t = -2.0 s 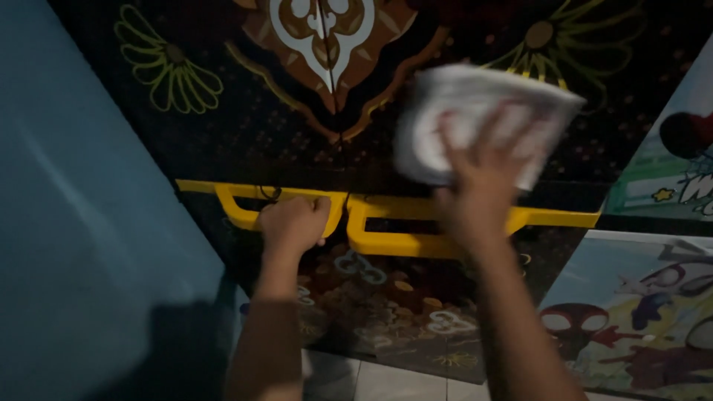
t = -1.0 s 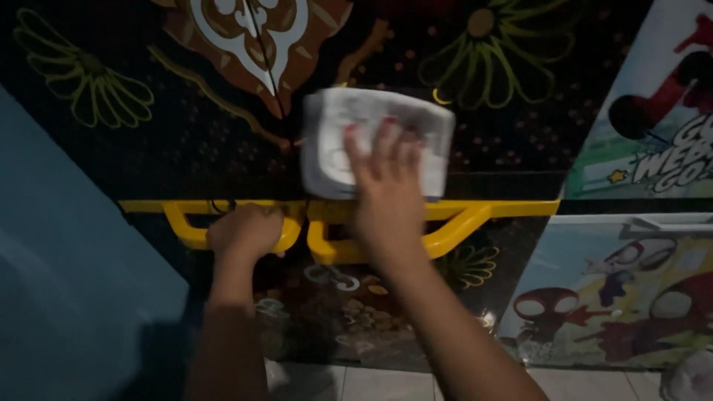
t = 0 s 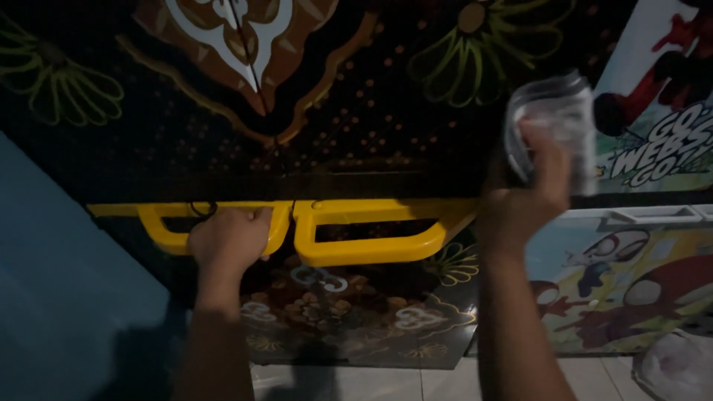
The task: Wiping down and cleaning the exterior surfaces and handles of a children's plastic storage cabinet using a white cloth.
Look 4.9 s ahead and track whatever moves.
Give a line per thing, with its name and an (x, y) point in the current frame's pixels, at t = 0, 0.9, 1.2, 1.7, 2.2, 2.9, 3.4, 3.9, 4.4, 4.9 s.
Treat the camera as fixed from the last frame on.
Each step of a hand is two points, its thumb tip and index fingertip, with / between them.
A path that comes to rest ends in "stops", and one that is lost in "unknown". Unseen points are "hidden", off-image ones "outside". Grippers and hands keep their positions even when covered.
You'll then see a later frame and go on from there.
white cloth with gray trim: (551, 131) (591, 104) (510, 175) (539, 164) (620, 54) outside (409, 131) outside outside (348, 144)
left hand: (265, 208)/(258, 242) (264, 205)/(254, 240) (263, 204)/(254, 241) (265, 204)/(257, 248) (265, 204)/(256, 252) (259, 203)/(250, 248) (257, 197)/(253, 242) (252, 198)/(250, 239) (251, 195)/(245, 237) (246, 195)/(240, 237)
right hand: (496, 137)/(524, 123) (547, 119)/(555, 102) (477, 191)/(487, 172) (503, 188)/(512, 157) (563, 70)/(580, 54) outside (413, 154)/(390, 143) outside outside (345, 183)/(316, 156)

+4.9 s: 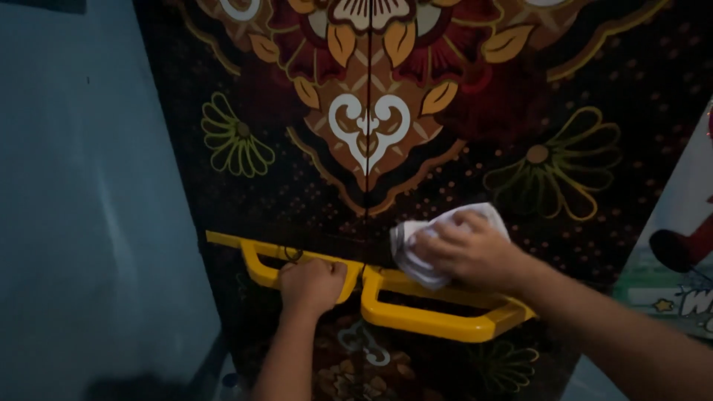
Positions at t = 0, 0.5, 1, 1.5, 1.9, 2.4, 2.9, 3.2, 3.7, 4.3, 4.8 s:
white cloth with gray trim: (446, 242) (525, 39) (444, 199) (516, 223) (396, 299) (409, 321) (479, 336) (498, 339) (419, 341) (478, 341) (423, 344)
left hand: (338, 263)/(324, 297) (337, 264)/(323, 300) (341, 262)/(326, 299) (337, 264)/(319, 298) (338, 278)/(327, 287) (343, 279)/(325, 293) (341, 276)/(331, 312) (343, 275)/(327, 311) (336, 276)/(323, 305) stops
right hand: (435, 272)/(419, 245) (518, 56)/(504, 22) (439, 210)/(422, 193) (505, 270)/(491, 224) (400, 339)/(370, 301) (366, 332)/(376, 273) (422, 354)/(447, 321) (447, 352)/(477, 331) (351, 327)/(388, 321) (435, 352)/(463, 335) (363, 341)/(394, 317)

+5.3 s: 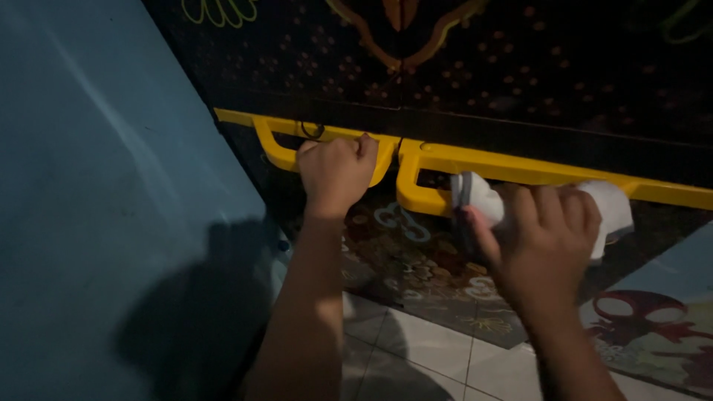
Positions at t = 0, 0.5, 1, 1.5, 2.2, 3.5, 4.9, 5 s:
white cloth with gray trim: (540, 214) (488, 210) (537, 212) (523, 211) (661, 186) (498, 143) (547, 237) (546, 237)
left hand: (365, 137)/(353, 174) (367, 135)/(353, 171) (368, 135)/(356, 174) (369, 136)/(356, 173) (368, 136)/(357, 175) (364, 136)/(352, 177) (414, 197)/(364, 157) (417, 196)/(366, 161)
right hand: (468, 213)/(509, 193) (412, 210)/(453, 185) (464, 213)/(507, 199) (448, 215)/(479, 177) (597, 177)/(595, 146) (435, 144)/(444, 143) (531, 239)/(548, 194) (534, 229)/(550, 187)

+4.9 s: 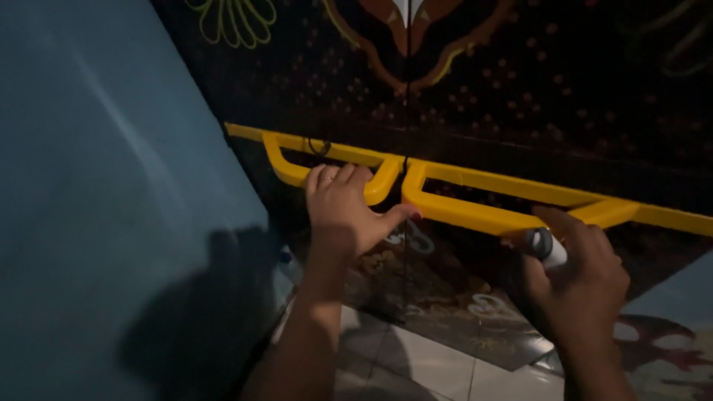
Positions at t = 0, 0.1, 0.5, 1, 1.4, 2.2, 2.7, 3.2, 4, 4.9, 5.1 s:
white cloth with gray trim: (544, 256) (543, 256) (576, 283) outside (694, 270) (643, 287) (684, 246) (659, 263) (699, 234) (626, 283) (578, 311)
left hand: (414, 212)/(368, 172) (417, 212)/(369, 176) (418, 216)/(372, 175) (410, 219)/(375, 172) (553, 230)/(539, 213) (616, 218)/(543, 243) (615, 218)/(543, 233) stops
right hand: (529, 257)/(545, 214) (531, 248)/(547, 208) (574, 257)/(623, 229) (660, 227)/(699, 215) (629, 269)/(663, 241) (627, 286)/(662, 279) (673, 250)/(700, 243) (651, 266)/(678, 260) (698, 239)/outside (622, 284)/(646, 274) (591, 308)/(609, 309)

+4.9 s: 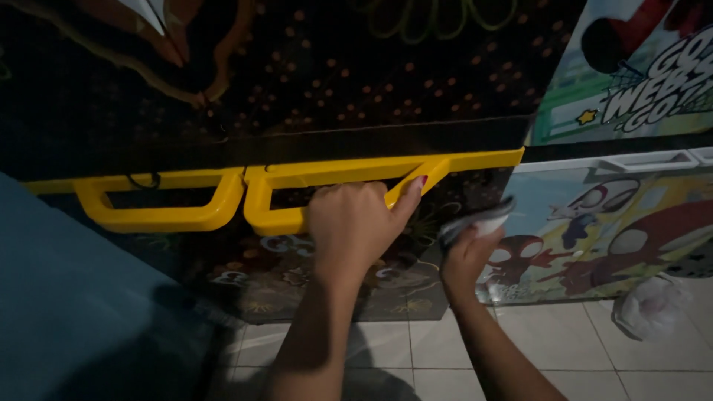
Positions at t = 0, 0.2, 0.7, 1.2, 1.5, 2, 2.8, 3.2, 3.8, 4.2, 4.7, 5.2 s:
white cloth with gray trim: (477, 224) (463, 255) (496, 141) (501, 150) (501, 151) (512, 54) (522, 62) (509, 63) (520, 74) (566, 29) outside (478, 29)
left hand: (418, 183)/(377, 208) (419, 183)/(376, 212) (405, 180)/(378, 221) (388, 180)/(372, 217) (390, 180)/(374, 214) (389, 181)/(376, 210) (385, 182)/(372, 213) (386, 182)/(373, 213) (390, 181)/(374, 215) (390, 184)/(374, 217) (389, 184)/(374, 217) (372, 186)/(367, 190)
right hand: (473, 227)/(490, 211) (470, 250)/(485, 244) (491, 156)/(539, 130) (474, 163)/(487, 127) (457, 170)/(454, 135) (460, 75)/(464, 32) (461, 90)/(458, 63) (454, 101)/(449, 65) (458, 104)/(456, 84) (524, 73)/(523, 32) (525, 30)/outside (423, 50)/(419, 14)

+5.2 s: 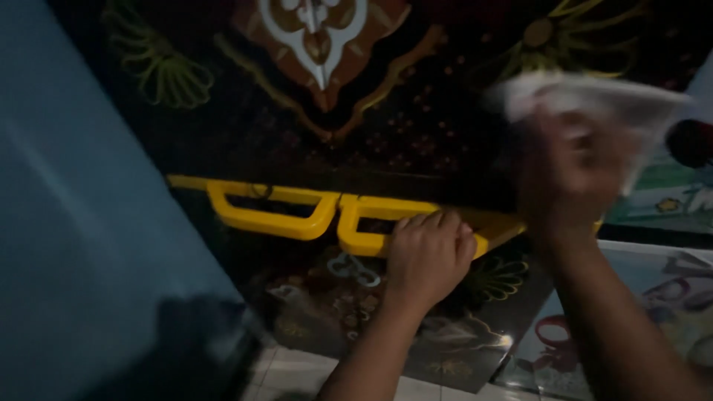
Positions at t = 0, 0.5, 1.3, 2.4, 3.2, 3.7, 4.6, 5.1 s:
white cloth with gray trim: (590, 120) (421, 156) (238, 228) (257, 199) (250, 192) (291, 209) (285, 207) (257, 196)
left hand: (465, 226)/(455, 230) (433, 195)/(388, 163) (265, 233)/(246, 211) (268, 207)/(255, 205) (261, 198)/(253, 198) (310, 216)/(290, 206) (301, 214)/(281, 203) (268, 203)/(254, 199)
right hand: (536, 127)/(544, 102) (422, 155)/(417, 140) (364, 227)/(366, 209) (356, 241)/(371, 241) (363, 263)/(380, 236) (363, 264)/(394, 236) (355, 264)/(388, 264) (354, 265)/(386, 263)

